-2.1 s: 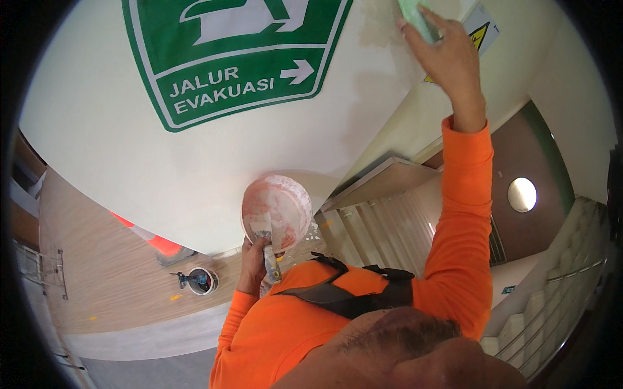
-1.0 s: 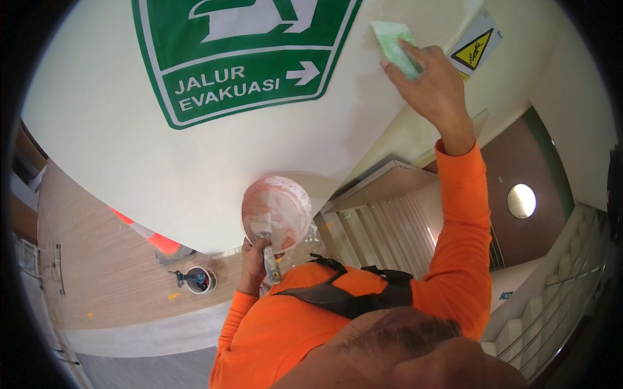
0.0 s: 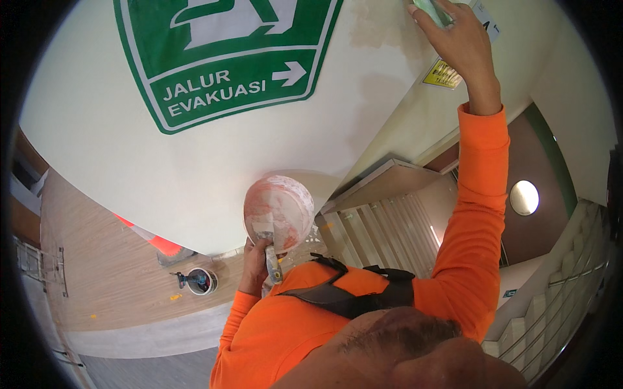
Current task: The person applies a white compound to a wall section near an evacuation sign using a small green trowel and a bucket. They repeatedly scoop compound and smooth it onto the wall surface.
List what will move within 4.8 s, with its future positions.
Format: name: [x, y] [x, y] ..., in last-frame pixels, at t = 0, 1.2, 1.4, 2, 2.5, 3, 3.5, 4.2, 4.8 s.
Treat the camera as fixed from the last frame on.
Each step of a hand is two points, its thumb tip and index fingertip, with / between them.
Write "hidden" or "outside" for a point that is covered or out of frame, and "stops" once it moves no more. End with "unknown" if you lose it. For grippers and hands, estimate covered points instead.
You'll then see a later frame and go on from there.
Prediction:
green plastic trowel: [430, 8] [435, 17] [424, 12] [432, 11] [451, 19] [432, 54] [456, 21] [446, 24] [435, 54]
pink compound bucket: [278, 212] [277, 215] [280, 213] [280, 214] [279, 214] [282, 213] [293, 208] stops
metal putty knife: [270, 253] [269, 254] [273, 253] [273, 253] [272, 253] [276, 252] [286, 247] stops
left hand: [268, 240]/[266, 229] [267, 242]/[263, 231] [269, 242]/[266, 230] [272, 241]/[268, 228] [271, 242]/[267, 228] [275, 239]/[270, 228] [284, 236]/[279, 223] stops
right hand: [420, 14]/outside [421, 31]/[439, 11] [410, 28]/[428, 10] [423, 20]/[442, 6] [440, 30]/[457, 18] [427, 61]/[441, 46] [449, 28]/[464, 18] [435, 32]/[454, 17] [421, 62]/[439, 45]

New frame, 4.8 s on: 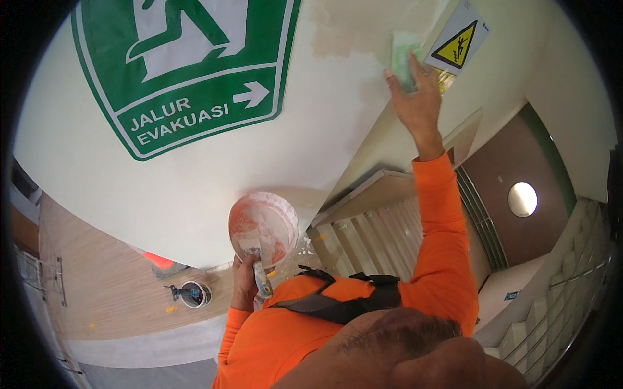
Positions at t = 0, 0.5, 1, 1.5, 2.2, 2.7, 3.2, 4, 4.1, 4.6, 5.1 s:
green plastic trowel: [405, 60] [432, 19] [413, 57] [413, 28] [406, 19] [397, 20] [419, 24] [417, 26] [422, 26] [410, 26] [458, 28]
pink compound bucket: [264, 229] [263, 231] [264, 233] [265, 230] [268, 227] [272, 227] [276, 224] stops
metal putty knife: [257, 267] [257, 268] [257, 270] [258, 267] [261, 265] [266, 265] [270, 263] stops
left hand: [255, 256]/[251, 242] [255, 257]/[251, 245] [255, 258]/[252, 246] [256, 256]/[252, 243] [258, 253]/[255, 241] [263, 252]/[260, 241] [267, 251]/[264, 239] stops
right hand: [388, 71]/[410, 50] [426, 28]/[442, 19] [406, 66]/[420, 52] [403, 43]/[420, 27] [410, 33]/outside [396, 21]/outside [431, 39]/[428, 10] [421, 35]/[420, 5] [430, 43]/[431, 14] [420, 42]/[420, 10] [452, 33]/[461, 18]

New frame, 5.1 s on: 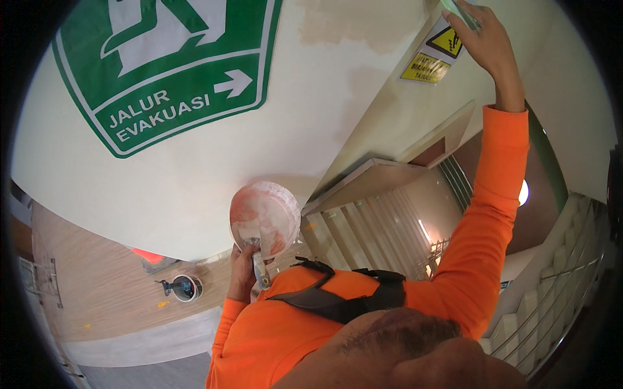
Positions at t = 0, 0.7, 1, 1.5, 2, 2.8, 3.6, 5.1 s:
green plastic trowel: [459, 14] [450, 15] [425, 23] [440, 5] [384, 46] outside [287, 13] [291, 35]
pink compound bucket: [265, 219] [258, 223] [255, 223] [247, 224] [242, 228] [230, 231] [210, 238] [204, 253]
metal putty knife: [257, 258] [249, 261] [246, 261] [239, 263] [234, 266] [222, 269] [202, 274] [197, 289]
left hand: [255, 247]/[251, 234] [246, 250]/[245, 237] [243, 249]/[242, 237] [235, 252]/[234, 238] [230, 254]/[230, 240] [218, 257]/[219, 244] [198, 263]/[200, 251] [195, 280]/[194, 264]
right hand: [454, 18]/[463, 4] [440, 18]/[449, 9] [418, 35]/[428, 27] [425, 4]/outside [383, 56]/[396, 39] [379, 7]/[400, 1] [270, 38]/[305, 9] [306, 66]/[294, 23]

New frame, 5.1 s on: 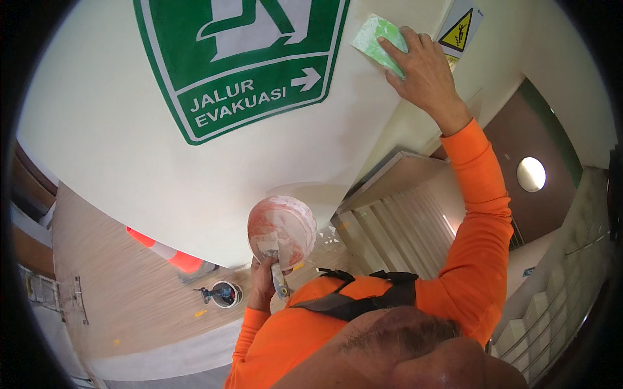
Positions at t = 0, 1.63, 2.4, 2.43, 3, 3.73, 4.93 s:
green plastic trowel: [382, 45] [430, 198] [388, 321] [382, 328] [327, 375] [363, 336] [384, 349]
pink compound bucket: [282, 231] [378, 279] [316, 386] outside outside [312, 383] outside
metal putty knife: [274, 268] [395, 310] outside outside outside outside outside
left hand: [274, 258]/[270, 245] [394, 301]/[381, 293] outside outside outside outside/[319, 388] outside
right hand: [391, 65]/[384, 37] [440, 190]/[422, 196] [405, 316]/[375, 314] [399, 322]/[370, 321] [349, 369]/[316, 368] [376, 339]/[358, 331] [405, 342]/[386, 355]

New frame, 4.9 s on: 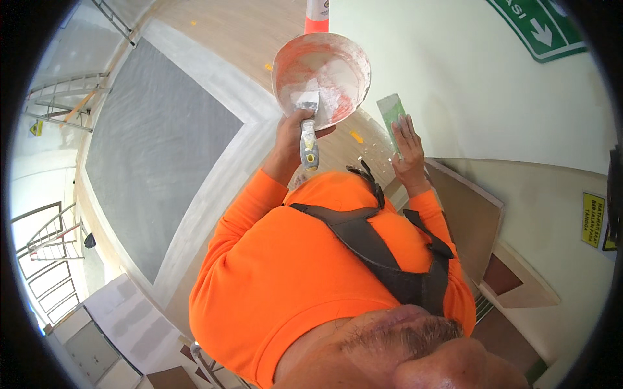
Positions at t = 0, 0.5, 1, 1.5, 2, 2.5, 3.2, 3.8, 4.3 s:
green plastic trowel: [394, 122] [443, 132] [534, 154] [575, 196] [589, 196] hidden hidden hidden hidden
pink compound bucket: [321, 81] [382, 95] [494, 102] [560, 158] [584, 167] [560, 124] [522, 85] [526, 83] [510, 73]
metal putty knife: [309, 131] [357, 145] [468, 150] [544, 194] [574, 199] [552, 158] [513, 121] [518, 117] [501, 108]
left hand: [310, 110]/[317, 105] [364, 126]/[364, 116] [483, 137]/[473, 125] [556, 187]/[546, 168] [581, 192]/[575, 176] [561, 148]/[551, 134] [522, 109]/[511, 100] [526, 105]/[515, 96] [511, 96]/[498, 87]
right hand: [399, 151]/[392, 121] [437, 162]/[444, 136] [522, 189]/[541, 158] [561, 218]/[579, 202] [588, 203]/[589, 194] unknown

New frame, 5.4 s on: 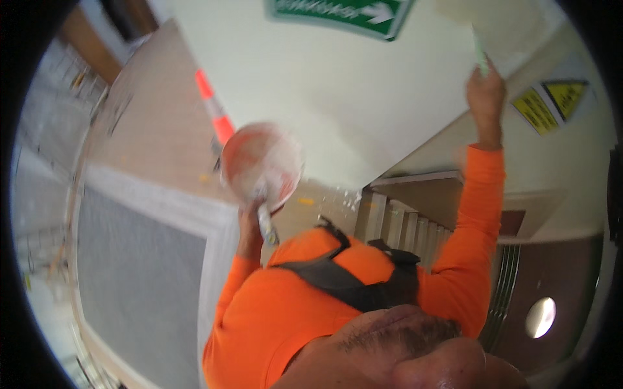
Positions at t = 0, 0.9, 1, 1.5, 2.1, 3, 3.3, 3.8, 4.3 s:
green plastic trowel: [479, 51] [252, 176] [252, 179] [247, 189] [241, 210] [404, 114] [529, 85] [496, 0] outside
pink compound bucket: [261, 166] [239, 194] [237, 195] [228, 195] [222, 201] [289, 169] [356, 130] [284, 79] [250, 60]
metal putty knife: [264, 214] [243, 236] [243, 236] [236, 234] [232, 245] [278, 211] [341, 163] [261, 109] [230, 83]
left hand: [258, 198]/[259, 187] [236, 219]/[227, 203] [235, 219]/[226, 204] [227, 218]/[216, 204] [223, 218]/[209, 206] [278, 197]/[276, 180] [347, 153]/[339, 140] [267, 95]/[270, 91] [235, 71]/[241, 71]
right hand: [478, 66]/[480, 53] [253, 182]/[253, 173] [252, 184]/[253, 176] [248, 192]/[248, 187] [250, 216]/[249, 213] [423, 127]/[415, 109] [529, 97]/[528, 87] [490, 2]/outside outside

